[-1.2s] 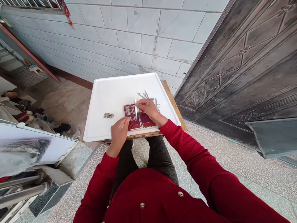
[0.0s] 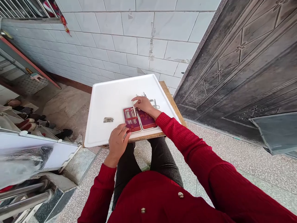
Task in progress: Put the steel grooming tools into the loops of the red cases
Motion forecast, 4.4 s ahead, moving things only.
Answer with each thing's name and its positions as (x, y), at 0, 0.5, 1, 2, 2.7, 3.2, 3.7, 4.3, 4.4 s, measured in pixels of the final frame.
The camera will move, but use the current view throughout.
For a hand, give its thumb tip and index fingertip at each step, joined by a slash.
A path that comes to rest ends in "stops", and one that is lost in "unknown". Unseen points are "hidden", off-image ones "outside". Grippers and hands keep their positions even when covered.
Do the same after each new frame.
right hand: (135, 106)/(132, 102) (137, 102)/(131, 102) (137, 105)/(133, 107) (136, 108)/(134, 109) (109, 119)/(109, 121) unknown

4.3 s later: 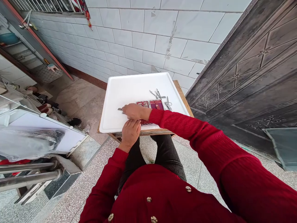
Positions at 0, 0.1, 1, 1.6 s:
steel nail clipper: hidden (125, 113) (147, 118) (143, 121)

